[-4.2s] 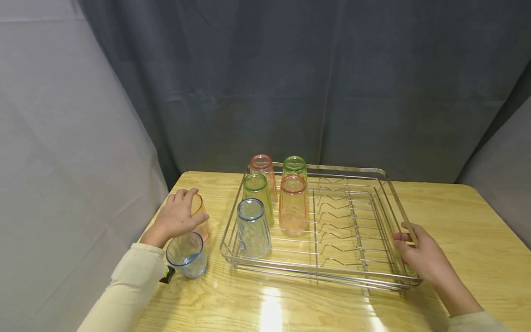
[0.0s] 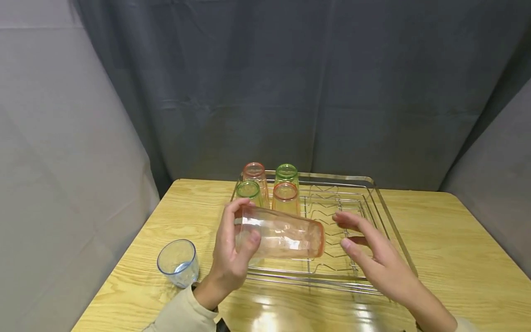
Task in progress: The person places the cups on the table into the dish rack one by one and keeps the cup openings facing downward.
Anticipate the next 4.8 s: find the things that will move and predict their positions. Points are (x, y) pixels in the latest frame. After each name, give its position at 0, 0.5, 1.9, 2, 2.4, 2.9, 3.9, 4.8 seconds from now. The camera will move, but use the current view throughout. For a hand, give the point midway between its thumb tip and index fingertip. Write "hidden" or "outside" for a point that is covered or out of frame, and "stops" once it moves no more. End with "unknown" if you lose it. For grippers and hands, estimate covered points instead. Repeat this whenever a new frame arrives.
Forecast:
tall translucent orange cup: (281, 233) (289, 241) (338, 234) (342, 234) (338, 226) (314, 230) (293, 230) (289, 239)
left hand: (264, 213) (268, 218) (224, 208) (225, 210) (231, 217) stops
right hand: (344, 223) (322, 232) (366, 231) (369, 230) (367, 224) (333, 220) (297, 217) (292, 222)

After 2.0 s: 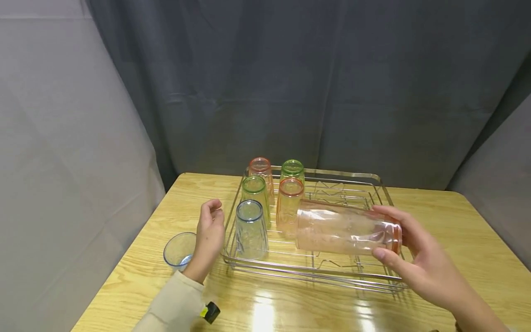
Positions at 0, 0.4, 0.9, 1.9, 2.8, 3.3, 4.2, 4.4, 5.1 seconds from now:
tall translucent orange cup: (348, 231) (345, 223) (321, 226) (299, 226) (295, 235) stops
right hand: (377, 227) (374, 221) (340, 217) (304, 213) (298, 218) (295, 223) (291, 223) (293, 221) (333, 225)

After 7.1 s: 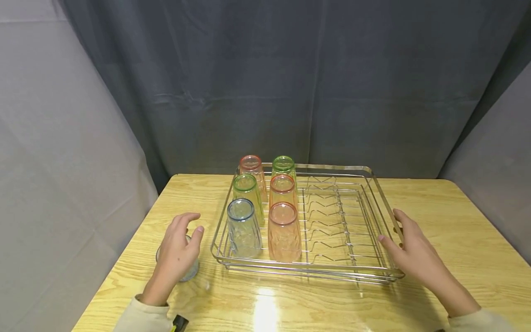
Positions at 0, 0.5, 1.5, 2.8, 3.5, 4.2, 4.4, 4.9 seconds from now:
short translucent blue cup: (181, 261) (181, 261) (181, 261) (181, 254) (177, 254) (212, 258) (225, 254) (246, 253)
left hand: (211, 219) (214, 220) (204, 225) (204, 237) (197, 233) (226, 243) (239, 242) (262, 241)

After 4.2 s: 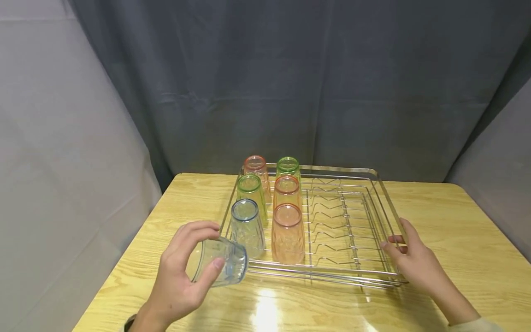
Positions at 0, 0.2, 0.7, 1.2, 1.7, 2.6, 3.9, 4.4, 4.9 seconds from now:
short translucent blue cup: (221, 262) (238, 258) (260, 256) (270, 256) (280, 266) (292, 274) (383, 206) (378, 197) (374, 195)
left hand: (230, 244) (244, 243) (266, 242) (277, 243) (284, 251) (288, 256) (232, 214) stops
right hand: (395, 225) (396, 225) (396, 224) (382, 219) (313, 261) (314, 268) (404, 209) (392, 193) (380, 188)

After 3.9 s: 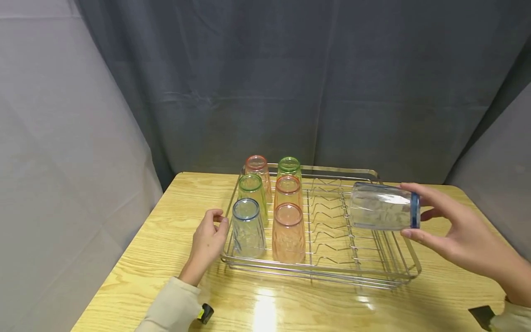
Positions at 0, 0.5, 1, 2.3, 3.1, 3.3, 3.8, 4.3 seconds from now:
short translucent blue cup: (384, 207) (378, 198) (375, 196) (362, 214) (360, 217) (361, 214) stops
right hand: (405, 209) (393, 194) (381, 189) (368, 206) (365, 204) (366, 202) (369, 203) (373, 203)

